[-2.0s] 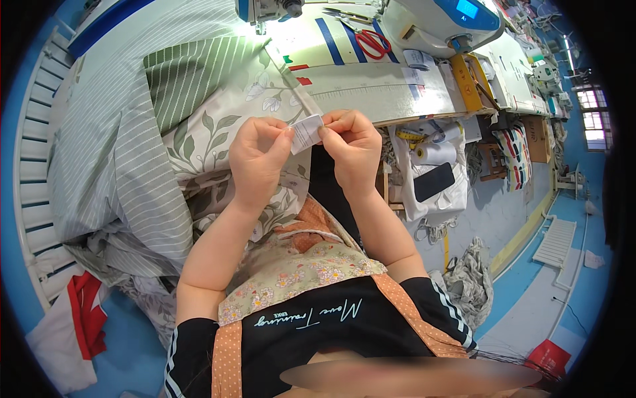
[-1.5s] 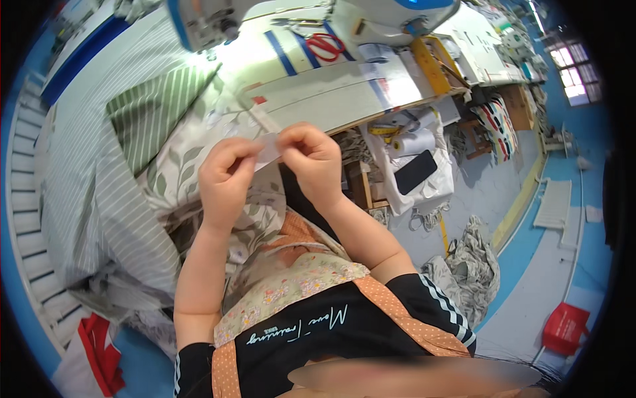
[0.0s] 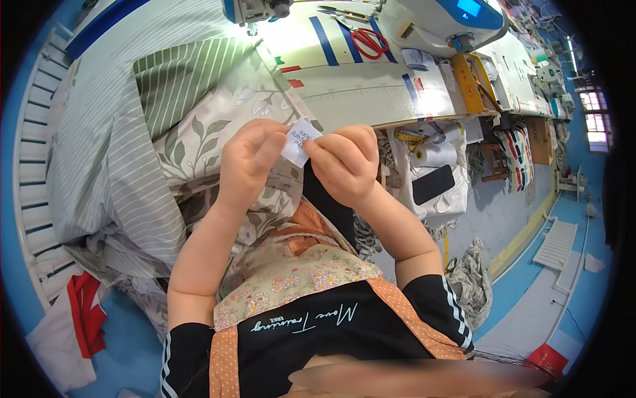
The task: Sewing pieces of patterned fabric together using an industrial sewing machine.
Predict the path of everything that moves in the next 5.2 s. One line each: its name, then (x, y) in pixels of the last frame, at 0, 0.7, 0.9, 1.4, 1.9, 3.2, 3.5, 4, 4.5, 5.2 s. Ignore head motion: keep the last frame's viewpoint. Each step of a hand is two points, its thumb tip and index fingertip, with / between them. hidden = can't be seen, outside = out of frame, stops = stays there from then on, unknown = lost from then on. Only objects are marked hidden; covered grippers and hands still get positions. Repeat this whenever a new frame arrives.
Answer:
small white printed label: (300, 141) (294, 146) (295, 145) (305, 139) (302, 141) (289, 148) (288, 148) (284, 143) (253, 110) (250, 72)
cream leaf-patterned fabric: (219, 136) (219, 136) (219, 136) (219, 136) (219, 136) (219, 136) (219, 136) (219, 136) (219, 136) (241, 130)
left hand: (283, 136)/(289, 134) (284, 153)/(281, 144) (283, 152)/(278, 144) (291, 152)/(285, 142) (280, 146)/(280, 137) (276, 146)/(271, 146) (276, 145)/(270, 144) (271, 145)/(273, 133) (241, 113)/(245, 106) (238, 72)/(239, 70)
right hand: (317, 153)/(310, 147) (307, 148)/(309, 143) (309, 143)/(310, 135) (314, 136)/(316, 116) (315, 143)/(318, 140) (300, 147)/(305, 144) (299, 148)/(306, 144) (299, 146)/(300, 133) (311, 115)/(311, 101) (284, 109)/(273, 104)

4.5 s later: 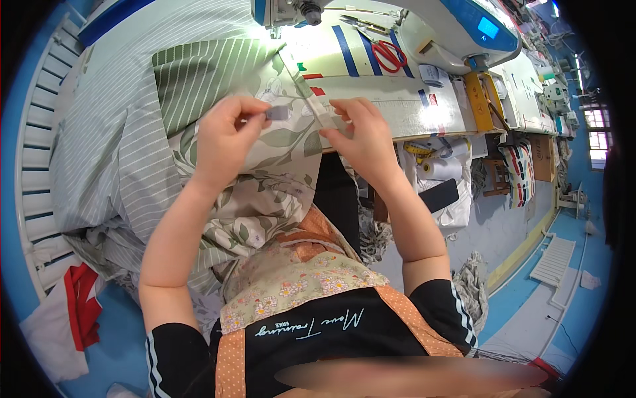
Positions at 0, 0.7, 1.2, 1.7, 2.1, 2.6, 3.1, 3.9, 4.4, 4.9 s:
small white printed label: (275, 113) (272, 75) (270, 69) (270, 71) (262, 70) (272, 63) stops
cream leaf-patterned fabric: (253, 149) (261, 134) (258, 136) stops
left hand: (263, 116)/(267, 109) (260, 74)/(261, 73) (255, 69)/(255, 65) (252, 70)/(252, 64) (248, 77)/(247, 69) (255, 73)/(262, 63) (258, 55)/(260, 47) (262, 69)/(266, 61) (266, 64)/(266, 56) (271, 66)/(271, 57)
right hand: (331, 124)/(332, 109) (304, 115)/(294, 109) (305, 120)/(295, 111) (297, 127)/(285, 117) (293, 97)/(283, 74) (292, 100)/(287, 73) (295, 98)/(289, 71) (290, 94)/(285, 68) stops

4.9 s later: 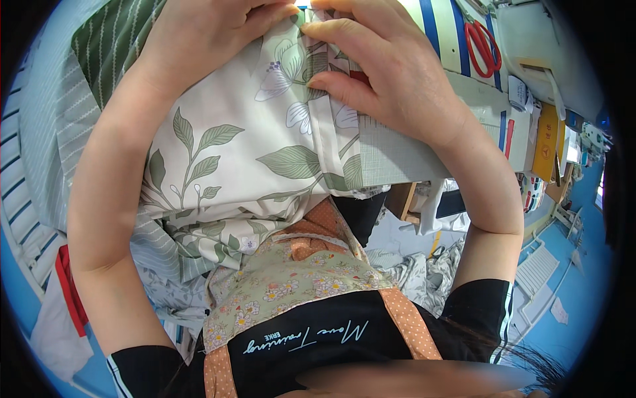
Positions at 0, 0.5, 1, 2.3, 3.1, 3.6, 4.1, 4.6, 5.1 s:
green striped fabric: (77, 95) (77, 95) (77, 95) (77, 95) (77, 95) (77, 95) (77, 95) (77, 95) (53, 117)
left hand: (294, 12)/outside (288, 5)/outside (290, 14)/outside (291, 13)/(290, 4) (270, 11)/(292, 0) (270, 10)/(292, 0) (271, 13)/(299, 2) (267, 15)/(291, 3) (153, 0)/outside
right hand: (321, 85)/(317, 25) (329, 64)/(330, 23) (336, 18)/(331, 8) (329, 30)/(329, 14) (324, 54)/(325, 7) (326, 58)/(320, 7) (324, 59)/(319, 7) (316, 59)/(311, 13) (313, 55)/(313, 17)

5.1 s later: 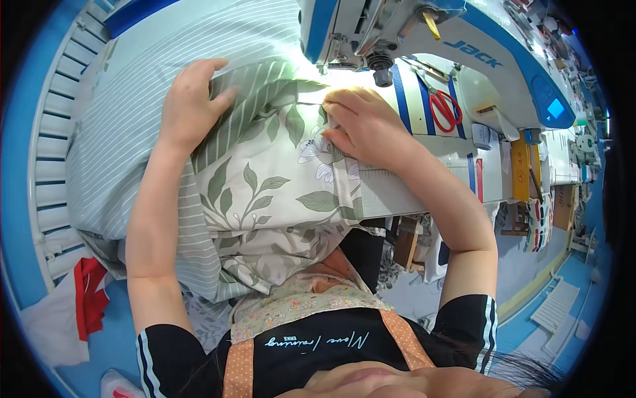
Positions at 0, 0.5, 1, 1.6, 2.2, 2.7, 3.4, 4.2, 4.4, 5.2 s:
green striped fabric: (154, 134) (179, 142) (206, 143) (208, 137) (219, 129) (219, 127) (220, 127) (220, 127) (220, 127) (216, 131)
cream leaf-patterned fabric: (290, 191) (294, 187) (313, 202) (329, 214) (339, 201) (342, 197) (340, 199) (342, 205) stops
left hand: (230, 81)/(224, 62) (201, 81)/(200, 79) (298, 199)/(305, 172) (305, 111)/(314, 94) (304, 117)/(323, 100) (305, 118)/(323, 102) (303, 117)/(324, 101) (302, 119)/(324, 101) (301, 120)/(324, 103) (304, 121)/(324, 107)
right hand: (328, 133)/(328, 108) (330, 132)/(329, 110) (332, 127)/(334, 113) (335, 129)/(333, 115) (337, 132)/(331, 114) (343, 125)/(336, 109) (349, 129)/(337, 121) (354, 87)/(353, 79) (338, 93)/(346, 84) (347, 143)/(336, 129)

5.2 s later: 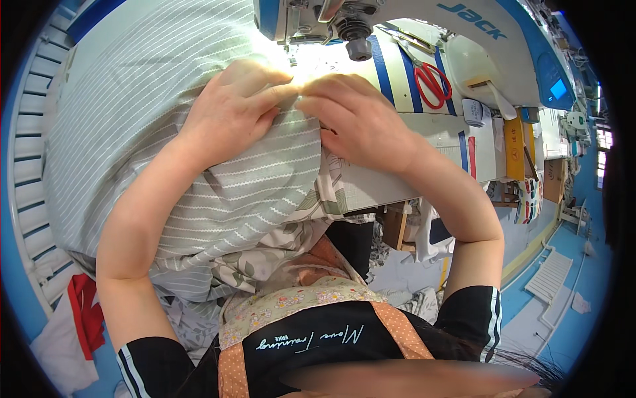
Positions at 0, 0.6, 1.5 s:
green striped fabric: (171, 134) (186, 153) (181, 133)
cream leaf-patterned fabric: (323, 197) (322, 199) (304, 193)
left hand: (272, 108)/(293, 90) (204, 98)/(207, 73) (268, 106)/(288, 88)

